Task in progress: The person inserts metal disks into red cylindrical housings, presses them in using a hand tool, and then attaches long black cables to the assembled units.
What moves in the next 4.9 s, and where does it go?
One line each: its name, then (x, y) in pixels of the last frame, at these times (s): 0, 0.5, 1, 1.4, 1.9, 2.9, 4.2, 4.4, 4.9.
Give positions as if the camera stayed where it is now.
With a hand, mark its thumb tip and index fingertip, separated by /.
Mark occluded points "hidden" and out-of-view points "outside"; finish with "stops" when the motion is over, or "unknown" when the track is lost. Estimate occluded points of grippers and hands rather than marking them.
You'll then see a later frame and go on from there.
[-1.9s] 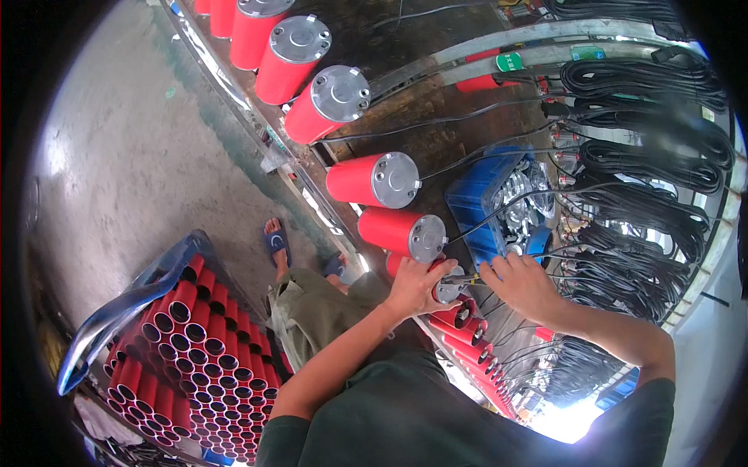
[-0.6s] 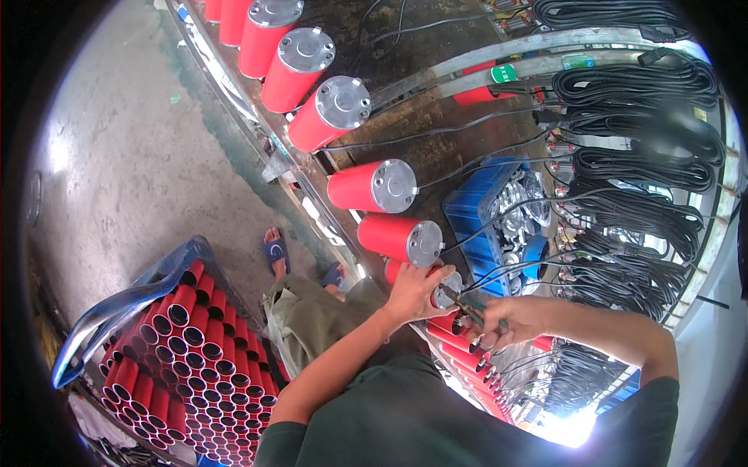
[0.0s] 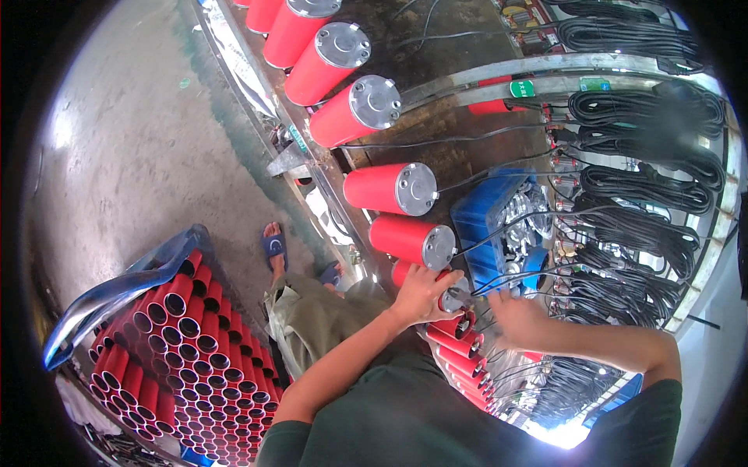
green-handled pliers: (471, 300) (470, 291) (467, 290) (466, 311) (460, 313) (509, 311) hidden hidden hidden
round silver metal disk: hidden hidden hidden hidden hidden hidden (490, 206) (497, 227) (513, 283)
left hand: (455, 311)/(458, 273) (454, 310)/(458, 273) (451, 310)/(455, 274) (448, 310)/(453, 274) (448, 311)/(454, 274) (411, 266)/(408, 244) (487, 221)/(493, 189) (495, 237)/(513, 220) (480, 253)/(496, 237)
right hand: (486, 349)/(480, 339) (487, 336)/(487, 328) (493, 312)/(492, 297) (479, 333)/(485, 315) (469, 350)/(469, 335) (497, 331)/(507, 310) (531, 257)/(530, 258) (543, 264)/(542, 266) (543, 306)/(544, 306)

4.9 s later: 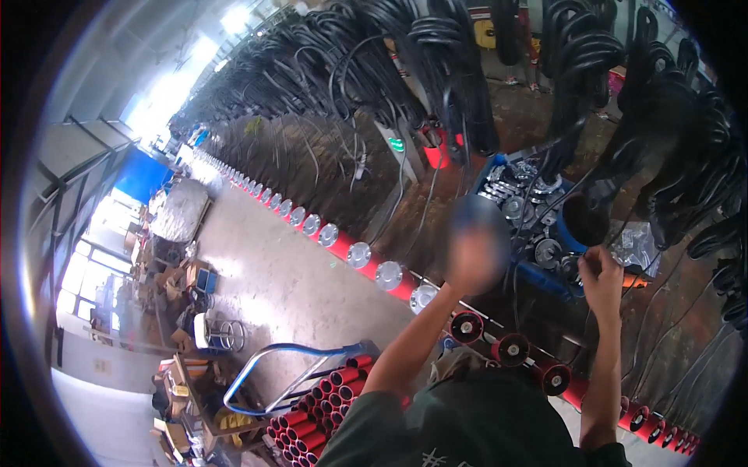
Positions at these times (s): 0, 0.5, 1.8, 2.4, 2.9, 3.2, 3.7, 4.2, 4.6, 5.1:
round silver metal disk: (502, 262) (526, 315) (479, 304) (454, 311) (439, 312) (416, 323) (402, 330) (411, 330) (416, 325) (434, 330)
left hand: (500, 257)/(493, 234) (520, 320)/(529, 284) (483, 334)/(467, 274) (454, 340)/(449, 284) (438, 340)/(434, 288) (417, 347)/(410, 299) (402, 353)/(397, 309) (410, 352)/(404, 310) (415, 345)/(411, 304) (413, 333)/(427, 311)
right hand: (588, 259)/(591, 257) (538, 299)/(538, 287) (573, 216)/(574, 209) (576, 222)/(578, 213) (589, 214)/(592, 216) (583, 230)/(581, 234) (476, 330)/(475, 322) (476, 332)/(473, 319) (474, 333)/(472, 318) (449, 353)/(454, 328)

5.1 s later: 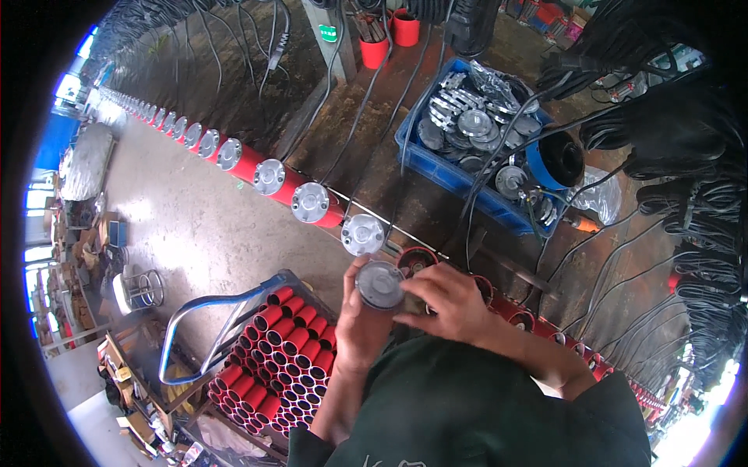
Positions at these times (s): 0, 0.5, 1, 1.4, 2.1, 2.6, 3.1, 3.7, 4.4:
hammer with dark handle: (511, 266) (511, 266) (511, 266) (511, 266) (511, 266) (511, 266) (511, 266) (527, 282) (546, 285)
round silver metal disk: (380, 285) (431, 301) (419, 271) stops
left hand: (354, 295)/(366, 256) (418, 320)/(398, 282) (433, 295)/(401, 245) (433, 293)/(404, 248) (431, 292)/(402, 247) (430, 292)/(407, 249) (425, 290)/(416, 264) (439, 289)/(403, 243) (440, 282)/(410, 243)
right hand: (401, 313)/(407, 281) (446, 298)/(449, 285) (437, 267)/(441, 259) (437, 270)/(442, 261) (443, 276)/(441, 261) (442, 275)/(440, 260) (490, 257)/(493, 246) (517, 285)/(530, 273) (544, 291)/(554, 294)

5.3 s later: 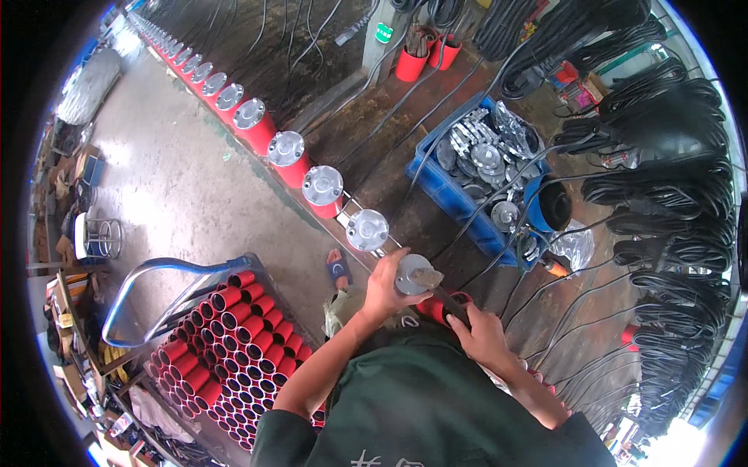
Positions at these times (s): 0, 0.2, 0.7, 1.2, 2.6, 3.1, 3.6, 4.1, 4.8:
green-handled pliers: (518, 244) (518, 244) (518, 244) (518, 244) (518, 244) (518, 244) (518, 244) (512, 241) (493, 292)
hammer with dark handle: (451, 305) (455, 307) (449, 304) (462, 307) (457, 300) (519, 322) (532, 316) (532, 316) hidden
left hand: (426, 293)/(406, 250) (424, 294)/(407, 250) (427, 295)/(409, 251) (431, 289)/(412, 250) (435, 291)/(415, 252) (421, 290)/(410, 251) (398, 287)/(391, 245) (401, 281)/(396, 244) (431, 294)/(415, 250)
right hand: (451, 318)/(463, 316) (450, 319)/(462, 316) (450, 319)/(459, 316) (457, 319)/(463, 315) (453, 312)/(462, 305) (512, 327)/(521, 322) (515, 274)/(536, 263) (496, 254)/(532, 230) (515, 307)/(518, 269)

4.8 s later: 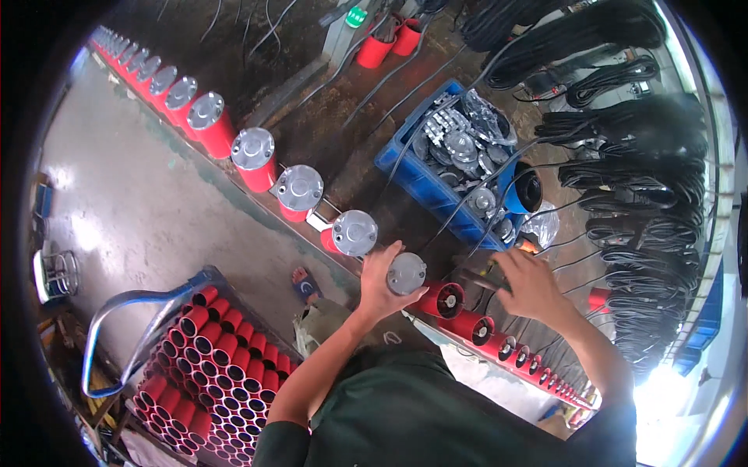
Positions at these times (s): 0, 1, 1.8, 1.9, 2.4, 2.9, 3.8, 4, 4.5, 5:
green-handled pliers: (484, 278) (430, 260) (421, 286) (427, 288) (429, 260) (435, 270) (463, 277) (469, 280) (458, 288) (462, 293)
left hand: (419, 287)/(399, 244) (432, 288)/(414, 249) (434, 288)/(416, 247) (435, 288)/(417, 248) (434, 286)/(416, 247) (435, 287)/(418, 246) (424, 287)/(409, 250) (407, 274)/(407, 251) (430, 288)/(411, 251) (429, 289)/(412, 249)
right hand: (505, 289)/(505, 253) (478, 254)/(451, 242) (450, 326)/(454, 316) (451, 321)/(452, 316) (469, 293)/(466, 261) (470, 288)/(467, 272) (486, 302)/(481, 273) (500, 291)/(478, 260) (490, 293)/(478, 273) (481, 325)/(476, 319)

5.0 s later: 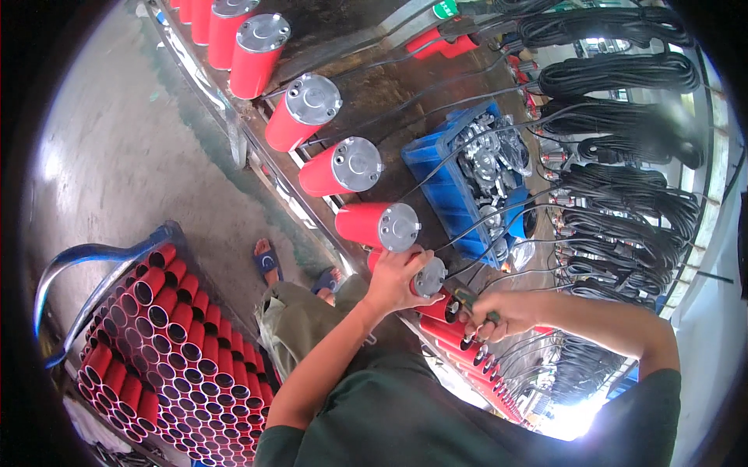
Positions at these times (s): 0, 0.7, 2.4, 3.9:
green-handled pliers: (472, 302) (467, 281) (457, 300) (471, 304)
right hand: (483, 334)/(477, 327) (494, 312)/(486, 301) (467, 331)/(468, 329) (486, 313)/(488, 302)

